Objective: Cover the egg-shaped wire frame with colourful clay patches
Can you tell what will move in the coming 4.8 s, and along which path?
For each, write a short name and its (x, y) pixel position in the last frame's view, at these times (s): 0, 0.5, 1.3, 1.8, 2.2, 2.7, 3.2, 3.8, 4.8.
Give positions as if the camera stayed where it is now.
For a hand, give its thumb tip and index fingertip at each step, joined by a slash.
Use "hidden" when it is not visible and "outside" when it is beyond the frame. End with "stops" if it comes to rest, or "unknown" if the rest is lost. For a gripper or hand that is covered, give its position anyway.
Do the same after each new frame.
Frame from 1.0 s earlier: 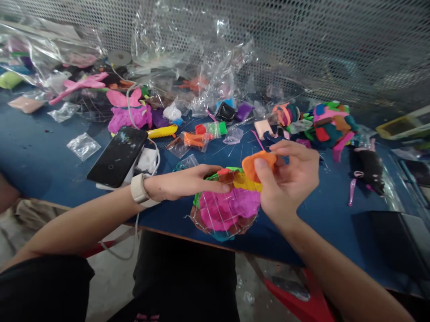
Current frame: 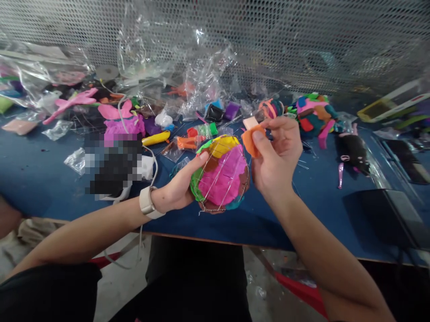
egg-shaped wire frame with colourful clay: (220, 174) (210, 162) (218, 181) (219, 184) (219, 184) (220, 189) stops
flat orange clay patch: (253, 140) (248, 151) (225, 178) (226, 176) (229, 176) (229, 176) (230, 179) (230, 179) (229, 175)
left hand: (212, 151)/(222, 154) (194, 139)/(210, 139) (202, 147)/(229, 153) (208, 158)/(228, 167) (208, 159)/(227, 169) (210, 162)/(230, 171) (211, 163)/(227, 174) (211, 162)/(230, 174) (213, 161)/(233, 176)
right hand: (254, 130)/(261, 125) (240, 152)/(258, 135) (215, 175)/(233, 168) (215, 176)/(233, 169) (222, 171)/(237, 168) (225, 167)/(225, 155) (219, 172)/(223, 164) (232, 162)/(225, 164) (213, 173)/(221, 163)

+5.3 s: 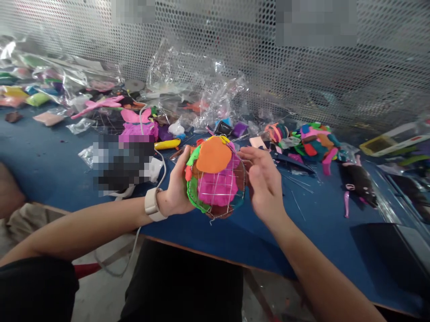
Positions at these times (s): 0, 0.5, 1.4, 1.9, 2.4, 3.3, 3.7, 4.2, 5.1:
egg-shaped wire frame with colourful clay: (216, 177) (210, 167) (214, 174) stops
flat orange clay patch: (214, 156) (209, 148) (218, 155) (220, 157) (220, 157) (218, 156) (220, 157) (217, 160) (215, 161)
left hand: (194, 144)/(215, 140) (188, 141)/(208, 136) (200, 147)/(217, 143) (202, 147)/(219, 144) (201, 148)/(220, 145) (197, 149)/(215, 142) (199, 149)/(217, 144) (198, 153)/(214, 147) (200, 150)/(206, 154)
right hand: (246, 164)/(240, 151) (249, 176)/(242, 156) (202, 203)/(216, 182) (200, 203)/(225, 186) (201, 204)/(225, 188) (202, 199)/(218, 184) (204, 197)/(219, 185) (202, 198)/(218, 188) (205, 207)/(217, 209)

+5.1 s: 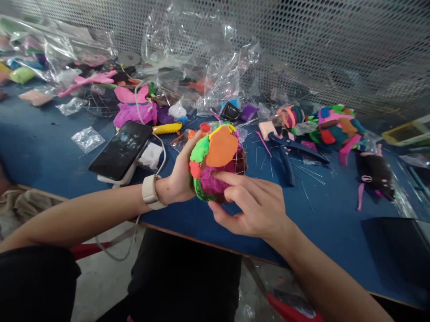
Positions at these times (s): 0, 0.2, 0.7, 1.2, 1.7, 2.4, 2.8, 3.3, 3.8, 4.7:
egg-shaped wire frame with colourful clay: (218, 164) (219, 168) (221, 171) (221, 173) (220, 172) (220, 171) (221, 172) (219, 171) (218, 172) (221, 181)
flat orange clay patch: (221, 148) (226, 154) (228, 160) (227, 161) (228, 161) (229, 159) (229, 161) (226, 157) (225, 153) (225, 165)
left hand: (205, 135)/(211, 139) (206, 136)/(222, 135) (208, 139)/(222, 140) (210, 139)/(223, 144) (211, 139)/(227, 141) (208, 142)/(232, 148) (213, 147)/(231, 146) (209, 139)/(227, 138) (208, 140)/(230, 141) (213, 142)/(229, 140)
right hand: (210, 198)/(222, 200) (204, 201)/(216, 199) (201, 199)/(211, 198) (198, 201)/(210, 199) (194, 202)/(212, 196) (192, 202)/(212, 193) (194, 201)/(213, 194) (224, 193)/(224, 202) (218, 189)/(205, 183) (240, 156)/(234, 150)

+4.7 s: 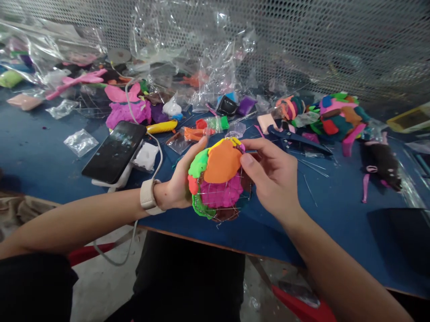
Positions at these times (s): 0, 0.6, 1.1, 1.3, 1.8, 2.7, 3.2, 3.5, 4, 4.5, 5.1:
egg-shaped wire frame with colourful clay: (219, 179) (218, 175) (216, 167) (222, 168) (224, 195) (230, 194) stops
flat orange clay patch: (222, 162) (219, 154) (220, 149) (222, 145) (205, 180) (214, 175) stops
small clear bag of green clay: (218, 123) (218, 123) (218, 123) (218, 123) (218, 123) (218, 123) (218, 123) (218, 123) (218, 123) (218, 123) (239, 127)
left hand: (209, 139)/(226, 136) (207, 133)/(226, 132) (203, 124)/(224, 132) (204, 121)/(218, 135) (220, 148)/(220, 157) (196, 159)/(201, 150) (203, 139)/(204, 144) (195, 133)/(193, 130) (217, 125)/(218, 114) (213, 127)/(217, 115) (214, 100)/(227, 101)
right hand: (237, 152)/(231, 146) (236, 154)/(230, 144) (220, 166)/(218, 153) (225, 163)/(222, 152) (216, 181)/(214, 174) (234, 149)/(240, 159) (244, 140)/(244, 141) (243, 139)/(245, 142) (245, 137)/(244, 142) (243, 138)/(244, 146) (243, 140)/(247, 133)

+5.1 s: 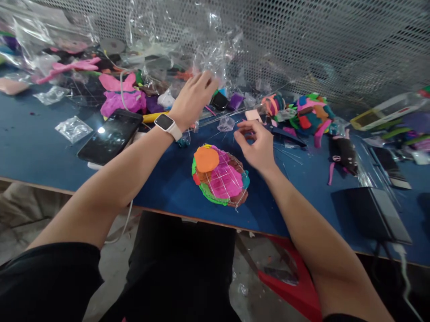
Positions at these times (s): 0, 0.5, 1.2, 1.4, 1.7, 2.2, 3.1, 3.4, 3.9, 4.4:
small clear bag of green clay: (229, 119) (248, 123) (236, 119) (236, 120) (235, 119) (238, 120) (236, 127) (237, 126) (237, 120) (240, 117)
left hand: (207, 94)/(218, 96) (241, 122)/(237, 120) (240, 129)/(233, 131) (240, 132)/(232, 133) (239, 135)/(230, 135) (233, 130)/(230, 134) (230, 130)/(226, 135) (233, 128)/(228, 134) (231, 130)/(238, 115) (234, 130)/(244, 110)
right hand: (232, 131)/(236, 126) (242, 126)/(250, 110) (229, 132)/(238, 128) (227, 134)/(236, 130) (233, 134)/(235, 131) (235, 137)/(236, 139) (239, 134)/(231, 133) (235, 136)/(231, 126) (240, 128)/(239, 119) (239, 126)/(243, 111)

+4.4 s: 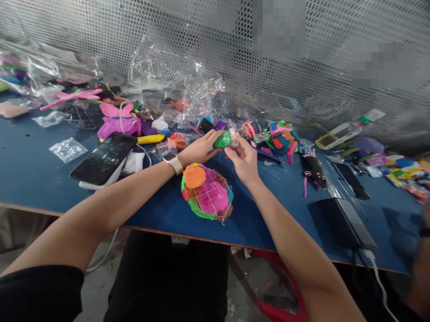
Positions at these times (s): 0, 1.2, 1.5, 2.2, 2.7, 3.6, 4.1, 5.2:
small clear bag of green clay: (224, 140) (222, 147) (221, 147) (221, 148) (217, 153) (192, 121) hidden hidden
small piece of green clay: hidden hidden hidden hidden hidden (256, 148) (233, 153) (218, 141)
left hand: (219, 150)/(227, 134) (215, 155)/(227, 133) (213, 153)/(226, 132) (208, 151)/(225, 134) (208, 150)/(223, 134) (193, 127)/(194, 110) (205, 134)/(211, 130) (214, 146)/(220, 140)
right hand: (222, 147)/(226, 135) (217, 154)/(220, 144) (216, 155)/(217, 144) (214, 159)/(214, 143) (208, 164)/(209, 148) (238, 140)/(246, 152) (225, 146)/(223, 152) (211, 144)/(216, 130)

